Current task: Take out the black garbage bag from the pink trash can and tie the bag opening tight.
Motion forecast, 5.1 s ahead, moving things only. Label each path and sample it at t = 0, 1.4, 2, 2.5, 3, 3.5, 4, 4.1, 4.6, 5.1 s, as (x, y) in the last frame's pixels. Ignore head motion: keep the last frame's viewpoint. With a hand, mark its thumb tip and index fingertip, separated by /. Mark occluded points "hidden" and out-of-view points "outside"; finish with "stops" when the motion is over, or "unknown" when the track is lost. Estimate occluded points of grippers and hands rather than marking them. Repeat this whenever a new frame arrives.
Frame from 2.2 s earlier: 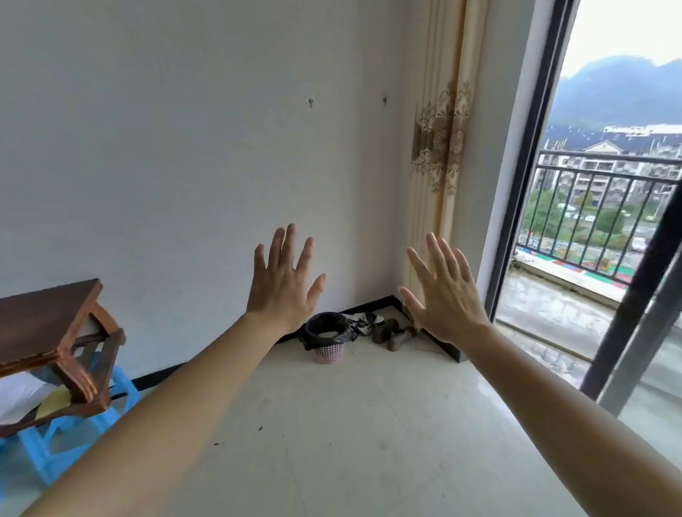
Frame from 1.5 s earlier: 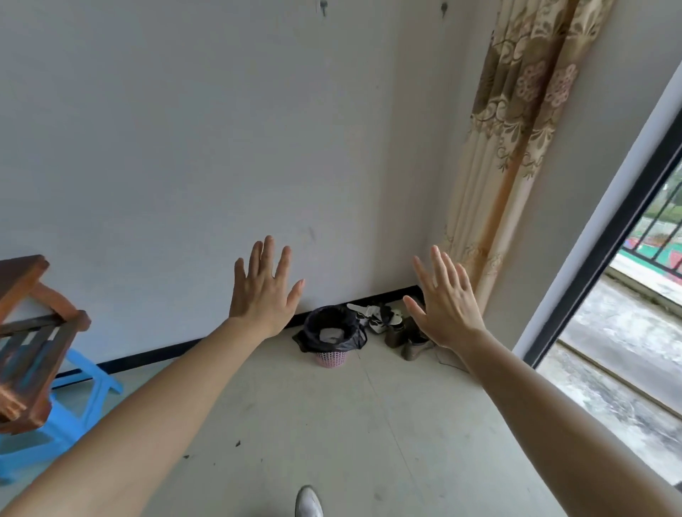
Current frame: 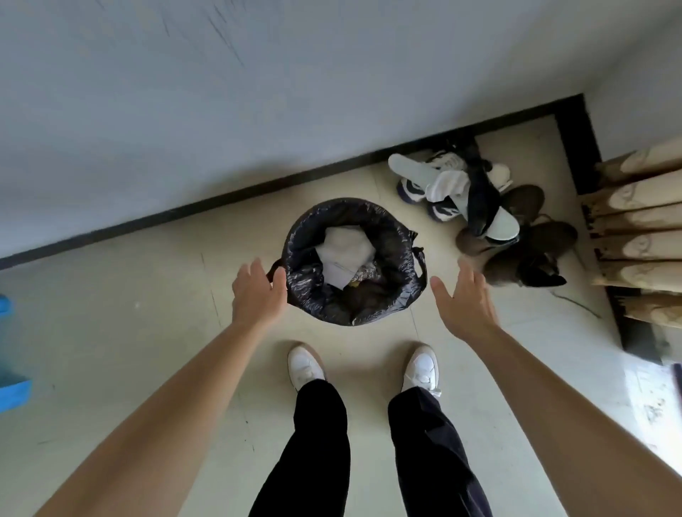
black garbage bag: (350, 261) (338, 266) (307, 290) outside (1, 434) (182, 350) (205, 313) (207, 307) (212, 317) (209, 326)
left hand: (278, 267)/(256, 261) (262, 259)/(265, 268) (145, 282)/(166, 310) unknown
right hand: (435, 277)/(461, 258) (413, 255)/(422, 277) (435, 225)/(445, 229) unknown

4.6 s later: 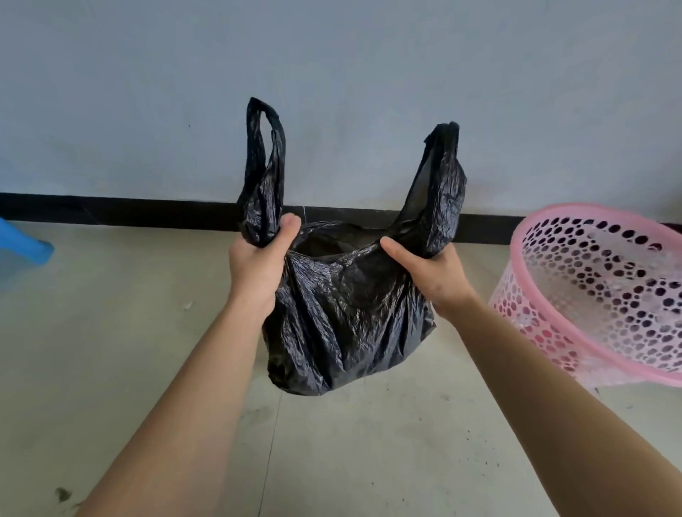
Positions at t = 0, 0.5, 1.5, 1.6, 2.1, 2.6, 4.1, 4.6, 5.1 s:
black garbage bag: (343, 304) (330, 318) (328, 325) (337, 333) (342, 356) (349, 348) (334, 337) (343, 331) (354, 330)
left hand: (298, 222)/(290, 223) (266, 209)/(297, 223) (292, 250)/(283, 247) (307, 263)/(314, 252) (323, 244)/(330, 274) (321, 247)/(328, 266) (283, 228)/(290, 251) (254, 246)/(277, 267) (275, 272)/(289, 295)
right hand: (383, 244)/(387, 240) (351, 279)/(351, 269) (368, 267)/(359, 270) (368, 254)/(364, 265) (339, 303)/(351, 300) (372, 217)/(376, 233) (356, 247)/(337, 269) (424, 258)/(410, 268) (405, 263)/(404, 273)

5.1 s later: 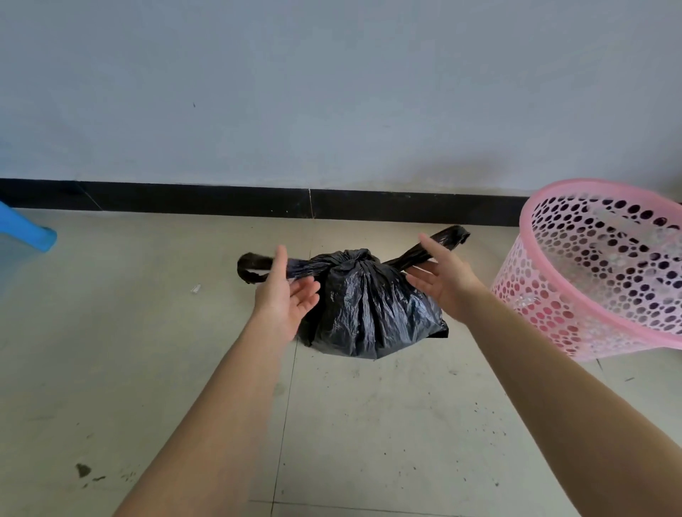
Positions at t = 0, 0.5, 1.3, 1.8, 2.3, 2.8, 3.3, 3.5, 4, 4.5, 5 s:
black garbage bag: (365, 306) (366, 289) (354, 322) (354, 327) (354, 334) (350, 278) (355, 335) (359, 341) (347, 339) (353, 344) (361, 349)
left hand: (288, 249)/(301, 273) (320, 237)/(318, 240) (314, 307)/(312, 291) (322, 318)/(320, 306) (323, 314)/(330, 323) (278, 263)/(299, 264) (336, 248)/(334, 255) (352, 274)/(343, 263) (333, 265)/(318, 274) (344, 299)/(341, 296) (351, 283)/(359, 298)
right hand: (416, 239)/(413, 251) (414, 218)/(401, 227) (376, 279)/(383, 281) (377, 303)/(384, 299) (379, 306)/(386, 310) (428, 252)/(413, 260) (388, 246)/(382, 257) (366, 273)/(373, 285) (372, 294)/(368, 298) (359, 294)/(352, 303) (382, 268)/(374, 273)

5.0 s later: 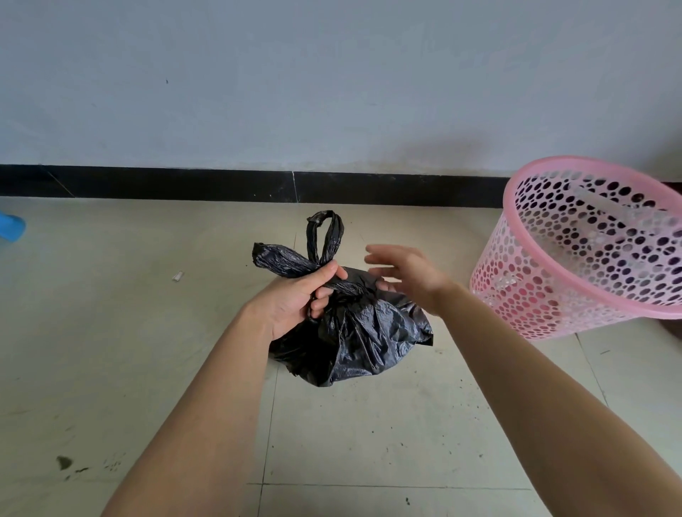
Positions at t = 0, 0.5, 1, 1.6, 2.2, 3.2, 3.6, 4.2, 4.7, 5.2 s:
black garbage bag: (350, 328) (355, 326) (345, 317) (338, 309) (333, 288) (344, 314) (345, 318) (350, 316) (351, 317) (355, 303)
left hand: (338, 263)/(346, 278) (339, 259)/(354, 268) (315, 243)/(328, 262) (337, 263)/(311, 267) (344, 268)/(314, 262) (329, 274)/(331, 261) (325, 272)/(324, 258) (332, 263)/(331, 260) (338, 277)/(329, 269) (327, 254)/(320, 247)
right hand: (369, 248)/(362, 254) (391, 209)/(375, 214) (400, 210)/(389, 212) (403, 234)/(402, 238) (386, 246)/(404, 224) (352, 290)/(349, 279) (345, 289)/(342, 279) (349, 290)/(351, 283) (359, 260)/(356, 268) (376, 255)/(383, 255)

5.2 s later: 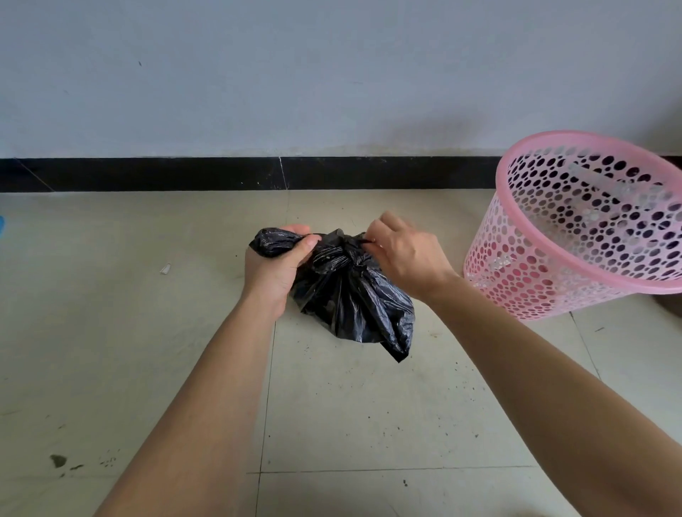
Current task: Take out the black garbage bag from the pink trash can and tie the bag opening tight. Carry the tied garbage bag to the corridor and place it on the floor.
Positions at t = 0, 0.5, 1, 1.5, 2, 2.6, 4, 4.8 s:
black garbage bag: (346, 290) (345, 291) (337, 310) (336, 440) hidden hidden hidden hidden
left hand: (316, 241)/(308, 234) (311, 281)/(292, 274) (298, 321)/(292, 300) (282, 484)/(266, 420) unknown
right hand: (366, 240)/(374, 240) (381, 284)/(390, 262) (366, 307)/(383, 285) (388, 445)/(400, 417) unknown

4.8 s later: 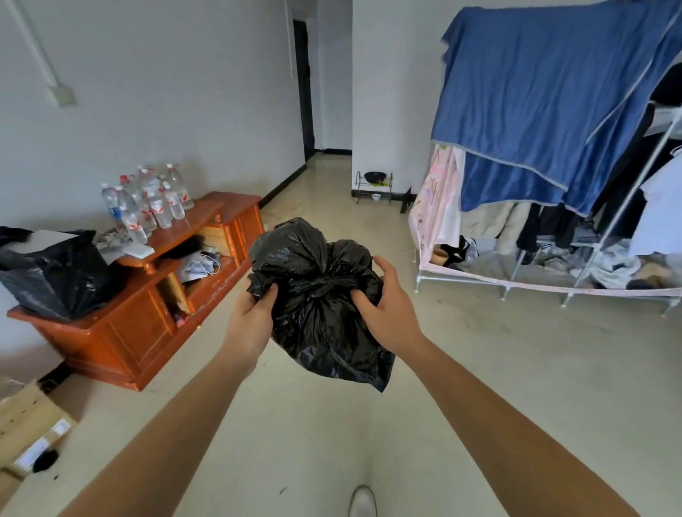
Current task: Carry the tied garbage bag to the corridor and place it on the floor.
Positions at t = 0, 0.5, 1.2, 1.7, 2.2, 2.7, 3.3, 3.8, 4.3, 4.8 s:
black garbage bag: (322, 298) (311, 188) (299, 143) (307, 125) (303, 116) (310, 112) (305, 106) (303, 101) (307, 102) (307, 104)
left hand: (274, 278)/(279, 269) (285, 173)/(287, 172) (283, 131)/(286, 132) (295, 118)/(295, 120) (294, 112)/(295, 112) (303, 106)/(304, 105) (299, 101)/(300, 101) (297, 96)/(298, 95) (302, 98)/(303, 99) (303, 100)/(304, 102)
right hand: (354, 285)/(376, 253) (327, 181)/(337, 169) (313, 140)/(316, 135) (317, 122)/(319, 119) (311, 113)/(312, 110) (317, 111)/(318, 109) (311, 106)/(311, 104) (308, 101)/(309, 99) (313, 102)/(313, 102) (313, 105)/(313, 104)

